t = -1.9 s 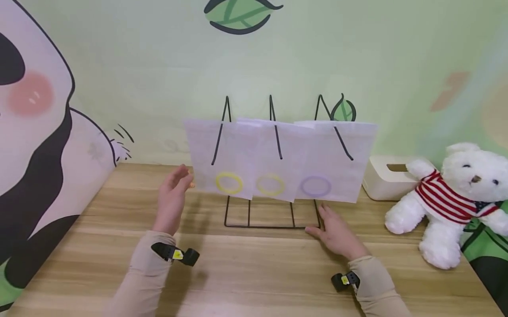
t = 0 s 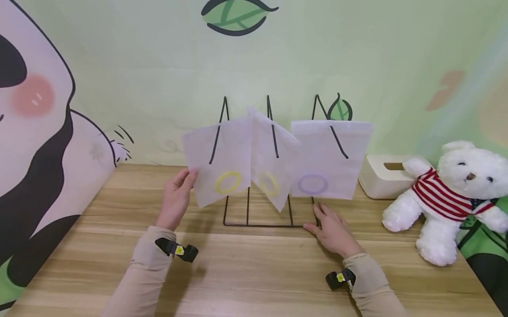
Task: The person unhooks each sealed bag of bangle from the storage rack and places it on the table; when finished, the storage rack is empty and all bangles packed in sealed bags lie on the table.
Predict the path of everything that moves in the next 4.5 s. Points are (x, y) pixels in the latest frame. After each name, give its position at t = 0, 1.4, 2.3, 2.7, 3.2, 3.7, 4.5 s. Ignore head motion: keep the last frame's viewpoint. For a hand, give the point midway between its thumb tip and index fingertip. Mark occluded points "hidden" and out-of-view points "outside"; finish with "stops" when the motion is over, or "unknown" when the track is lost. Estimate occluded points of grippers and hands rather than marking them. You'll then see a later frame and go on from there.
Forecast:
sealed bag with yellow bangle: (220, 162) (216, 170) (213, 175) (212, 178) (211, 179) (210, 183) (209, 188)
left hand: (201, 168) (194, 169) (191, 171) (190, 174) (188, 175) (187, 177) (184, 180)

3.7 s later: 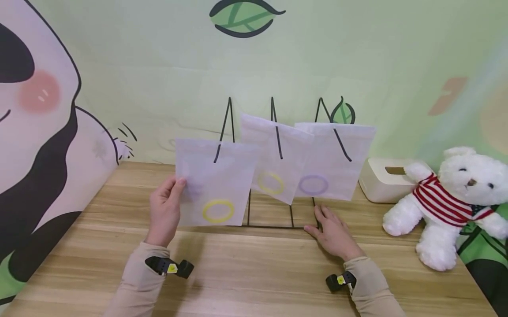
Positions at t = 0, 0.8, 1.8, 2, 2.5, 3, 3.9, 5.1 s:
sealed bag with yellow bangle: (214, 182) (212, 187) (210, 191) (211, 193) (210, 194) (209, 196) (204, 199) (160, 209)
left hand: (190, 176) (188, 179) (186, 182) (185, 183) (184, 184) (184, 185) (178, 189) (138, 198)

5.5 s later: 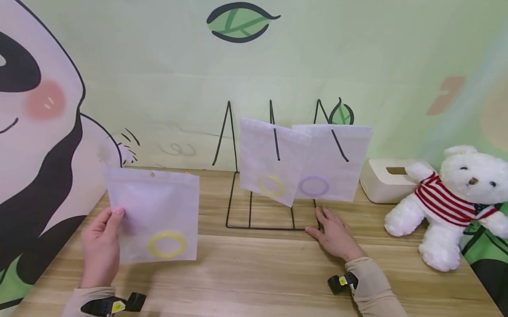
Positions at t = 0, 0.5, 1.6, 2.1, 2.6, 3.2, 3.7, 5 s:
sealed bag with yellow bangle: (155, 216) (152, 222) (136, 237) (135, 245) (135, 253) (130, 260) (131, 263) (128, 267)
left hand: (135, 202) (131, 207) (115, 217) (115, 224) (115, 229) (112, 234) (111, 236) (107, 236)

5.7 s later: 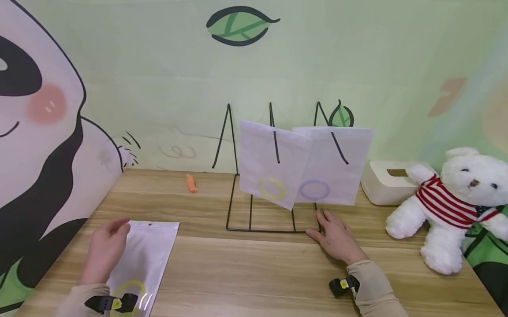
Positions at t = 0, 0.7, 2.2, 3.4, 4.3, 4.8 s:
left hand: (136, 215) (187, 184) (236, 162) stops

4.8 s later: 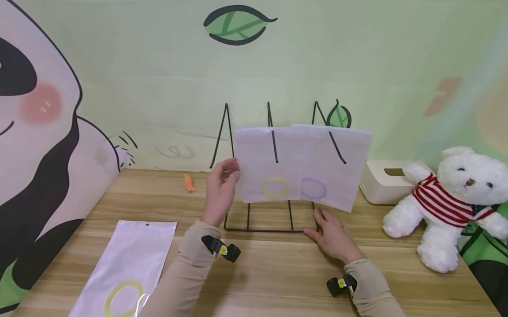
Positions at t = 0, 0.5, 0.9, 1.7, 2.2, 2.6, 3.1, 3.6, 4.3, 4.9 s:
sealed bag with yellow bangle: (270, 165) (271, 165) (271, 164) (269, 168) (267, 173) (266, 178) (264, 182) (263, 185) (262, 189) (263, 193)
left hand: (237, 165) (242, 166) (248, 164) (248, 163) (247, 165) (245, 168) (244, 170) (242, 173) (240, 176) (239, 178)

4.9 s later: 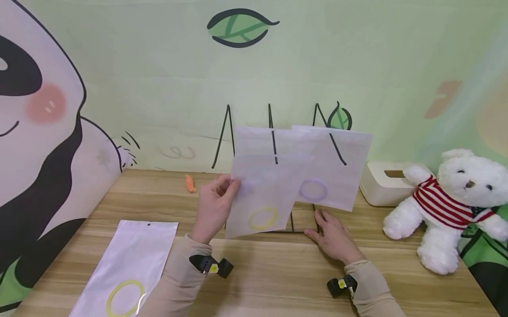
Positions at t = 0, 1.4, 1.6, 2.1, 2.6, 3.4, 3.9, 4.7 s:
sealed bag with yellow bangle: (264, 194) (265, 197) (266, 198) (260, 206) (243, 231) (218, 250) (199, 264) (197, 273)
left hand: (240, 178) (241, 181) (242, 181) (235, 188) (219, 205) (197, 215) (183, 228) (175, 233)

